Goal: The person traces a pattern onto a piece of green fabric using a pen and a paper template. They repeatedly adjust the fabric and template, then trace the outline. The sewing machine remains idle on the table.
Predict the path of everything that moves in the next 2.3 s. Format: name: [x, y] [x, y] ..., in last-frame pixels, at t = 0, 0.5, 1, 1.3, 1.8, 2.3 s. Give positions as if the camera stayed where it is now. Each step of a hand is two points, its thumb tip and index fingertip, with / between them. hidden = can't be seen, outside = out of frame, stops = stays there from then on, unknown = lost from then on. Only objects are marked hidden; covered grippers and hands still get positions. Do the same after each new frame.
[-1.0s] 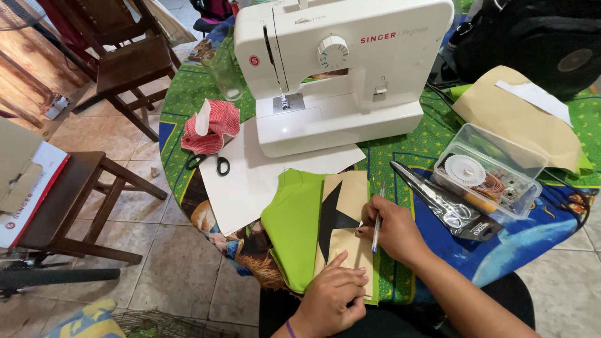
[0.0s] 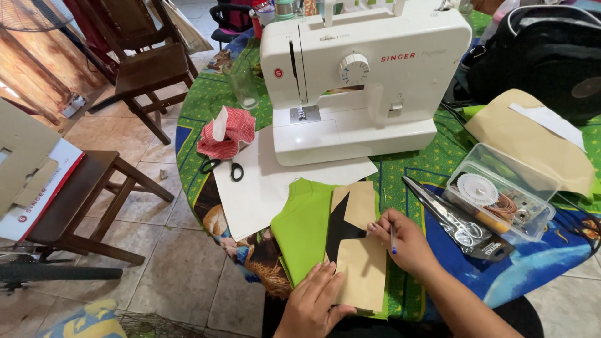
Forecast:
tan paper template with black star: [357, 244] [333, 242] [340, 241] [343, 237] [355, 251] [356, 244]
pen with blue cap: [392, 235] [378, 265] [351, 264] [352, 264] [370, 227] [375, 227]
left hand: [354, 309]/[342, 275] [309, 271]/[277, 247] [301, 277]/[293, 252] [319, 279]/[331, 260] [352, 327]/[357, 293] [360, 330]/[370, 295]
right hand: [371, 225]/[386, 235] [369, 269]/[358, 244] [360, 282]/[324, 249] [361, 290]/[335, 249] [363, 234]/[364, 229] [355, 227]/[349, 203]

